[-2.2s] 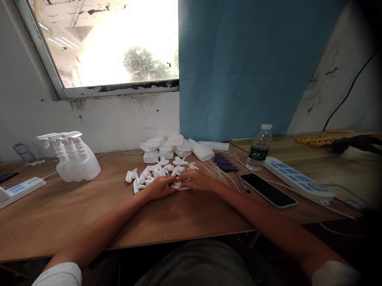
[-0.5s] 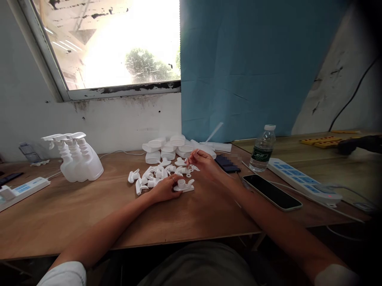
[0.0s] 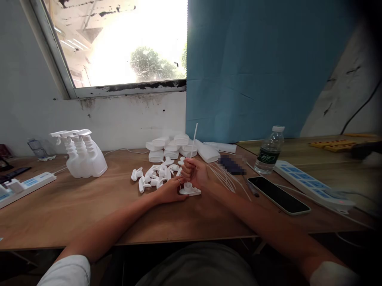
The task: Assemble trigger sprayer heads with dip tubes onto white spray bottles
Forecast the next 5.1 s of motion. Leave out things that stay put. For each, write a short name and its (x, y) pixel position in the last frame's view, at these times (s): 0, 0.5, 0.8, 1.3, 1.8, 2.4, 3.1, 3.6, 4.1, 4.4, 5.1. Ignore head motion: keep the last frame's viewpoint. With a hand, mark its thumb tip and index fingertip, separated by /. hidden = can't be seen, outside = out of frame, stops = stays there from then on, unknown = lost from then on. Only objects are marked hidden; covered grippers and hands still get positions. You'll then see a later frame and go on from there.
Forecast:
white trigger sprayer head: (190, 191) (190, 190) (189, 191) (187, 192) (193, 162) (211, 152) (218, 153) (210, 154) (220, 140) (209, 121) (194, 134)
thin white dip tube: (193, 144) (192, 145) (187, 148) (183, 152) (176, 130) (204, 120) (186, 145) (186, 147) hidden hidden hidden
white plastic spray bottle: (161, 141) (161, 141) (161, 141) (161, 141) (161, 141) (165, 137) (136, 142) (147, 142) (180, 152) (195, 168) (191, 177)
left hand: (186, 197)/(191, 186) (186, 197)/(189, 188) (188, 197)/(185, 191) (187, 196)/(185, 190) (189, 166)/(185, 159) (159, 141)/(158, 135) (120, 135)/(121, 141) (133, 131)/(132, 138) (167, 151)/(168, 145) (184, 183)/(186, 171) (184, 135)/(187, 126)
right hand: (186, 159)/(195, 168) (186, 161)/(195, 170) (184, 162)/(192, 171) (179, 165)/(186, 173) (191, 164)/(193, 161) (210, 152)/(214, 150) (217, 154)/(218, 145) (210, 156)/(212, 146) (216, 140)/(226, 138) (204, 129)/(210, 119) (189, 143)/(186, 147)

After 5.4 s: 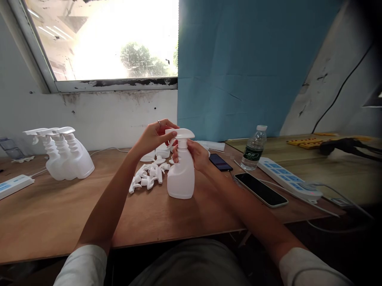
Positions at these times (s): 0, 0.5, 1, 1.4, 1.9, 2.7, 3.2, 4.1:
white trigger sprayer head: (182, 134) (183, 136) (183, 137) (183, 137) (188, 137) (103, 119) (94, 122) (77, 129)
white plastic spray bottle: (181, 176) (181, 177) (181, 178) (180, 179) (184, 179) (107, 147) (102, 151) (92, 159)
left hand: (181, 134)/(179, 131) (180, 135)/(178, 135) (180, 137)/(177, 136) (180, 136)/(176, 136) (175, 138)/(179, 127) (111, 154)/(102, 152) unknown
right hand: (187, 141)/(177, 146) (183, 146)/(178, 146) (183, 145)/(177, 147) (179, 147)/(176, 147) (184, 153)/(177, 149) (196, 147)/(195, 142) (196, 160)/(193, 161) (189, 176)/(187, 178)

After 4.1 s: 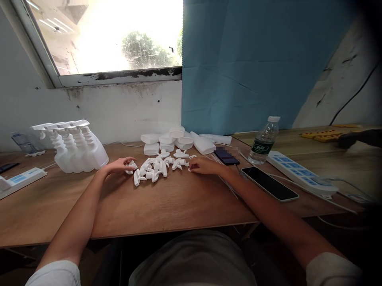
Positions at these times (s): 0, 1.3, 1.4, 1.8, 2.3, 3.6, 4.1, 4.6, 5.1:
white trigger sprayer head: (131, 167) (175, 178) (176, 180) (174, 178) (175, 179) (176, 180) (177, 179) (178, 181) (180, 181)
small white gasket ring: (190, 168) (175, 174) (177, 176) (178, 174) hidden hidden hidden hidden hidden
left hand: (135, 168)/(136, 162) (179, 184)/(174, 177) (179, 184)/(175, 176) (175, 184)/(176, 175) (176, 184)/(175, 177) (174, 184)/(177, 178) (174, 183)/(176, 173) (173, 186)/(179, 177) (176, 185)/(182, 179)
right hand: (193, 170)/(191, 172) (181, 176)/(174, 177) (180, 179)/(174, 178) (179, 177)/(179, 175) (180, 180)/(180, 179) (179, 179)/(179, 179) (182, 170)/(179, 169) (203, 163)/(204, 161) (208, 161)/(205, 159)

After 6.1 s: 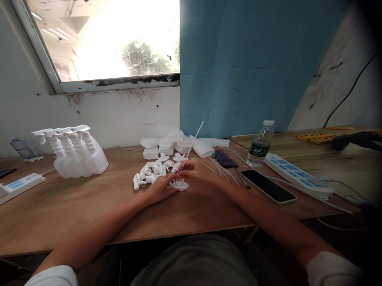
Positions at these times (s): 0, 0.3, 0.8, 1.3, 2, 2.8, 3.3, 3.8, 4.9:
white trigger sprayer head: (180, 185) (180, 185) (180, 185) (180, 185) (180, 185) (180, 186) (183, 174) (217, 138) (277, 123)
thin white dip tube: (192, 145) (192, 146) (189, 144) (191, 147) (187, 146) (185, 152) (178, 148) hidden (235, 134)
white plastic spray bottle: (175, 134) (175, 134) (175, 134) (175, 134) (175, 134) (175, 134) (175, 134) (177, 135) (181, 167)
left hand: (177, 189)/(179, 181) (178, 190)/(178, 180) (178, 190)/(179, 180) (178, 190)/(178, 181) (178, 189)/(178, 180) (178, 189)/(175, 179) (186, 177)/(178, 168) (177, 144)/(178, 133) (167, 184)/(177, 186)
right hand: (180, 174)/(180, 173) (179, 176)/(181, 177) (179, 176)/(181, 176) (179, 176)/(181, 178) (178, 177)/(180, 178) (177, 178)/(182, 180) (191, 168)/(180, 164) (212, 143)/(214, 135) (281, 123)/(265, 126)

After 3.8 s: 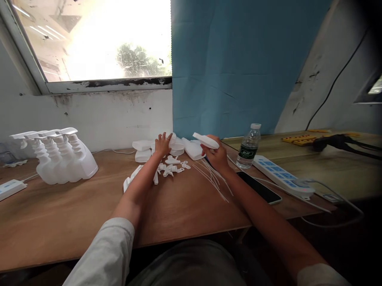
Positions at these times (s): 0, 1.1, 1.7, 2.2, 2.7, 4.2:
white trigger sprayer head: (207, 141) (262, 127) (255, 126) (225, 127) (183, 130) (163, 136)
thin white dip tube: hidden (225, 137) (221, 140) (213, 144) hidden hidden
white plastic spray bottle: (169, 138) (171, 171) (171, 170) (180, 176) (177, 172) (164, 178)
left hand: (169, 147)/(171, 135) (158, 188)/(168, 190) (159, 189)/(167, 190) (163, 194)/(170, 197) (183, 209)/(180, 199) (168, 136)/(162, 136)
right hand: (202, 146)/(204, 138) (265, 127)/(251, 129) (259, 126)/(245, 131) (227, 128)/(218, 135) (184, 137)/(180, 141) (161, 150)/(162, 143)

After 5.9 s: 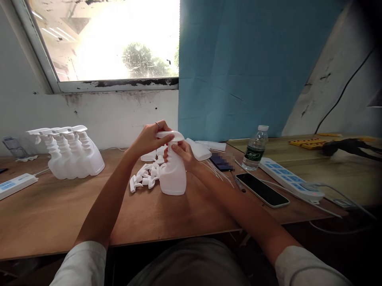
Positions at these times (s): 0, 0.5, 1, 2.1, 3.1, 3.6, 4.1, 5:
white trigger sprayer head: (171, 136) (173, 136) (174, 136) (164, 110) (94, 128) stops
white plastic spray bottle: (173, 176) (176, 177) (176, 178) (158, 148) (104, 156) stops
white trigger sprayer head: hidden hidden hidden (133, 183) (133, 183) (133, 183) (133, 183) (133, 172)
left hand: (176, 137)/(169, 137) (171, 142)/(171, 135) (168, 141)/(173, 133) (151, 158)/(149, 149) (109, 164)/(96, 162) (110, 163)/(92, 161) (126, 164)/(124, 166) (139, 168)/(138, 166)
right hand: (172, 145)/(169, 146) (171, 149)/(168, 145) (173, 154)/(171, 157) (190, 133)/(185, 122) (204, 155)/(201, 156) (195, 169)/(189, 165) (194, 170)/(192, 170) (190, 164)/(189, 166)

